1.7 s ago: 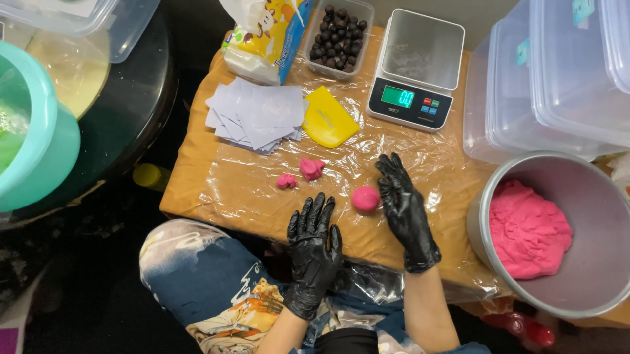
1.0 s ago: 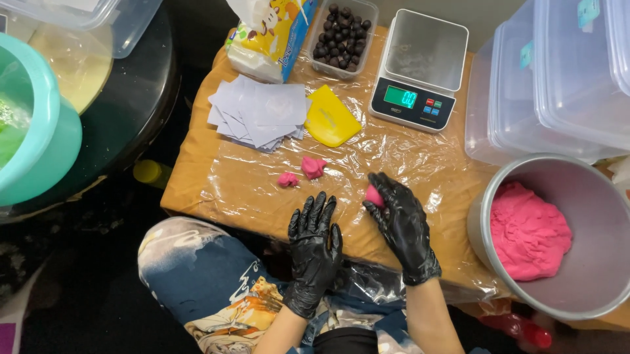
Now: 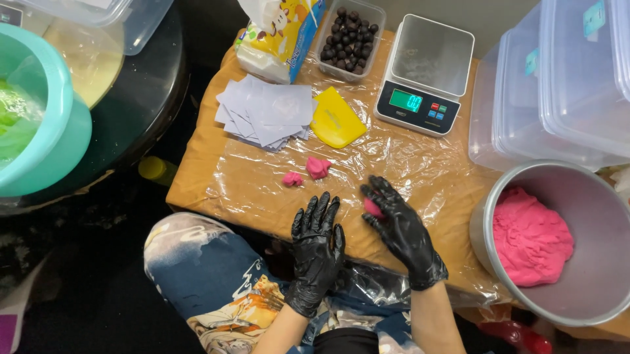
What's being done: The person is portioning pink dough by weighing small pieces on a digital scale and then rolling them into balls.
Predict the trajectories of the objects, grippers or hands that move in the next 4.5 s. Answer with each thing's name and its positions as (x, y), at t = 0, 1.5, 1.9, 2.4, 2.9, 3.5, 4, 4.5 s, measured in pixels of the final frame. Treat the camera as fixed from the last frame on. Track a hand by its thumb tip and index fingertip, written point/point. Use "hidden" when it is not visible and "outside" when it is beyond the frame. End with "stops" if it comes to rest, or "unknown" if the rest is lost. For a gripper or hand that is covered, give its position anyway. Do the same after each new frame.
smooth round piece of pink dough: (375, 206) (380, 200) (374, 210) (378, 200) (378, 206) (378, 219) (382, 189) (379, 189)
left hand: (338, 226)/(340, 199) (339, 233)/(339, 207) stops
right hand: (361, 213)/(360, 186) (372, 207)/(376, 183) (361, 208)/(362, 192) (357, 199)/(370, 175) (380, 199)/(392, 168) (362, 228)/(366, 202) (393, 200)/(392, 177) (364, 203)/(375, 174)

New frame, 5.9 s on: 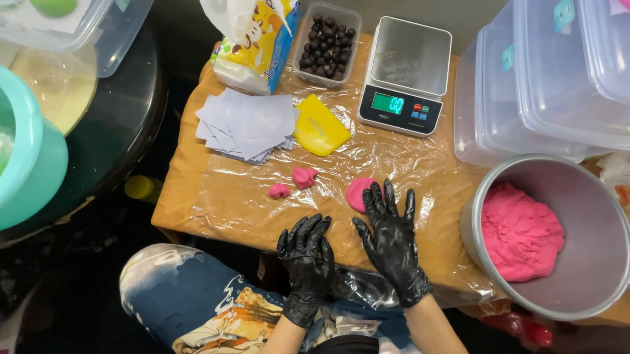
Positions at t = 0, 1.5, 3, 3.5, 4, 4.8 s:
right hand: (353, 218)/(366, 185) (346, 198)/(365, 163) (345, 220)/(352, 189) (337, 213)/(346, 180) (367, 212)/(373, 179) (345, 230)/(348, 198)

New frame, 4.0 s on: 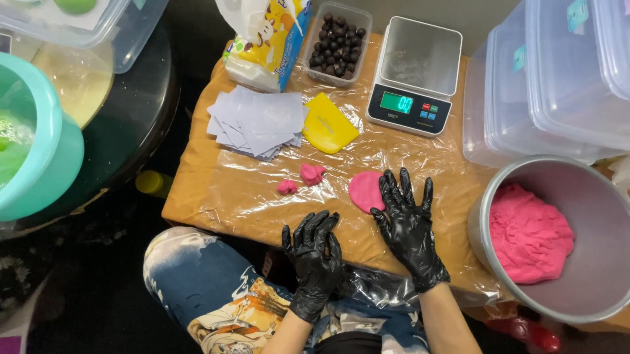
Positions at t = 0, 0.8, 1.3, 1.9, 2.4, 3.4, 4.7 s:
right hand: (374, 210)/(381, 177) (352, 227)/(356, 194) (342, 212)/(352, 178) (362, 203)/(372, 166) (366, 231)/(377, 194) (346, 204)/(367, 165) (350, 236)/(362, 197)

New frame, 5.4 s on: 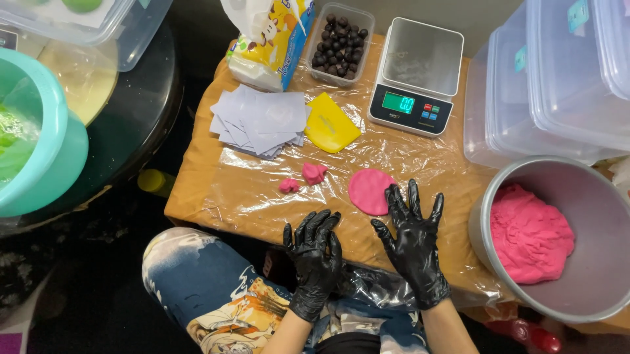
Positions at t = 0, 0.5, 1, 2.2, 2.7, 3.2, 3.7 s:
right hand: (374, 219)/(387, 186) (364, 203)/(386, 165) (356, 195)/(378, 158) (354, 230)/(364, 195) (356, 239)/(364, 202) (360, 230)/(374, 192) (383, 205)/(396, 169)

